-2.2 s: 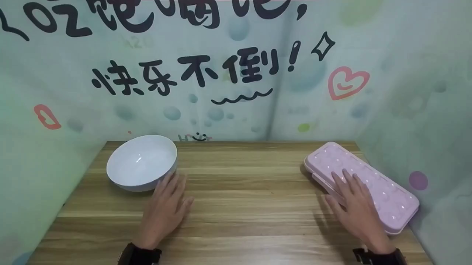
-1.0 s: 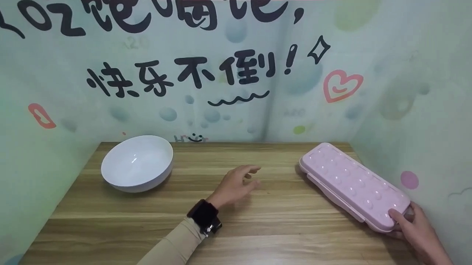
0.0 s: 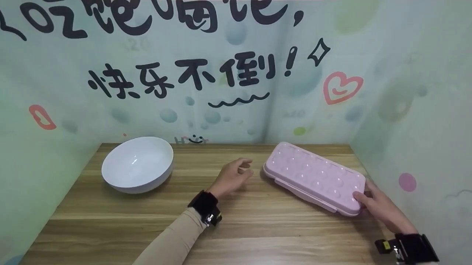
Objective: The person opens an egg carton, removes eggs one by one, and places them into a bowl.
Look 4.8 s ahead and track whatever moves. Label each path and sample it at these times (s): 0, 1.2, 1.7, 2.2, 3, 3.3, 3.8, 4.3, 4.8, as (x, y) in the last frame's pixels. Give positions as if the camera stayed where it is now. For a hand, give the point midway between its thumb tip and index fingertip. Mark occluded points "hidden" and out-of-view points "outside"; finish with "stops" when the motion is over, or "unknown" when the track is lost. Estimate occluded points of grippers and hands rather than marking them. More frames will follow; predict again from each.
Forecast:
pink plastic egg carton: (314, 178) (282, 177) (277, 175) stops
left hand: (252, 161) (237, 165) (233, 166) (233, 166) (234, 165) (234, 165) (225, 161) (160, 139) (101, 154)
right hand: (357, 177) (321, 166) (314, 160) (312, 155) (313, 155) (314, 156) (315, 154) (295, 157) (267, 169)

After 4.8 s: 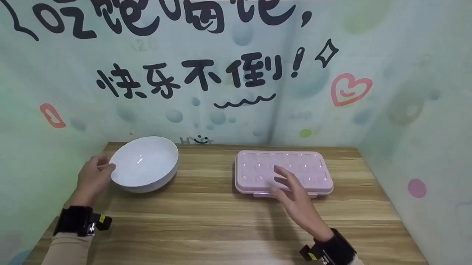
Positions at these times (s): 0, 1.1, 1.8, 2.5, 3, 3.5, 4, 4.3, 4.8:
white bowl: (144, 164) (157, 167) (176, 172) (187, 175) (192, 177) (196, 178) stops
left hand: (108, 153) (126, 162) (145, 163) (157, 163) (161, 164) (165, 163) (206, 161) (247, 178) (262, 183)
right hand: (272, 171) (228, 159) (215, 163) (217, 168) (219, 171) (224, 173) (264, 173) (291, 175) (301, 186)

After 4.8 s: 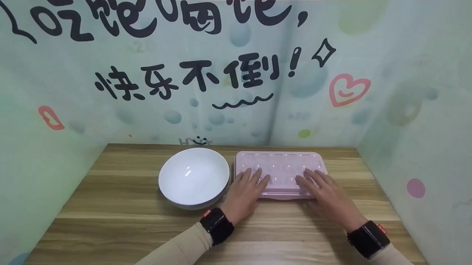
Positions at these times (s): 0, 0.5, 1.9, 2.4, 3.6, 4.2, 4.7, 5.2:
pink plastic egg carton: (282, 174) (282, 175) (282, 178) (283, 176) (283, 172) (283, 168) stops
left hand: (260, 182) (261, 176) (262, 175) (258, 180) (248, 176) (247, 179) stops
right hand: (300, 185) (301, 180) (303, 181) (304, 183) (310, 147) (316, 118) (318, 111) (318, 109)

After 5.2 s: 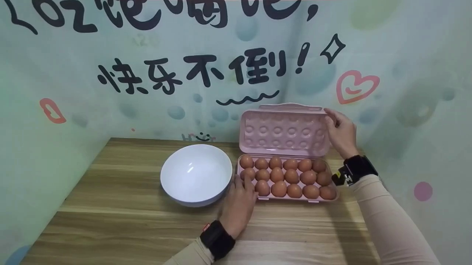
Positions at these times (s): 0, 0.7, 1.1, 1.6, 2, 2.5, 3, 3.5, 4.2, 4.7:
left hand: (250, 178) (251, 181) (252, 181) (251, 180) (254, 179) (240, 166) (223, 161) (222, 163) stops
right hand: (324, 107) (323, 111) (323, 111) (324, 111) (328, 113) (323, 140) (305, 166) (284, 173) (245, 182) (246, 183)

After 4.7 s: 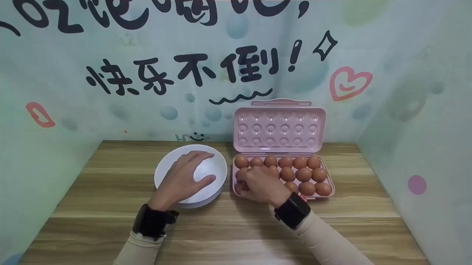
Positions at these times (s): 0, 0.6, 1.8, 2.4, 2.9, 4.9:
brown egg: (241, 188) (242, 185) (244, 169) (226, 161) (192, 168) hidden
left hand: (212, 161) (213, 160) (245, 163) (227, 157) (192, 164) (210, 170)
right hand: (240, 182) (239, 177) (246, 158) (252, 158) (257, 167) (249, 184)

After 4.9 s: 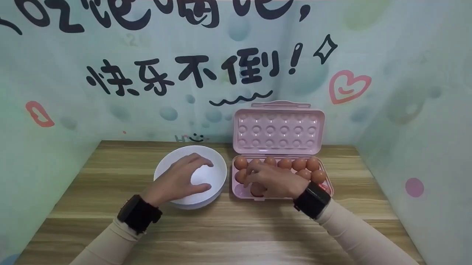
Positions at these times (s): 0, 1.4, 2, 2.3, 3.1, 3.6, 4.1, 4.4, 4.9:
brown egg: (257, 189) (257, 178) (253, 178) (251, 180) (221, 164) (200, 164) (189, 171) (187, 173) (186, 175)
left hand: (210, 171) (228, 169) (247, 175) (250, 177) (223, 159) (201, 159) (191, 165) (189, 166) (186, 167)
right hand: (249, 185) (254, 174) (252, 172) (250, 174) (260, 170) (266, 170) (268, 174) stops

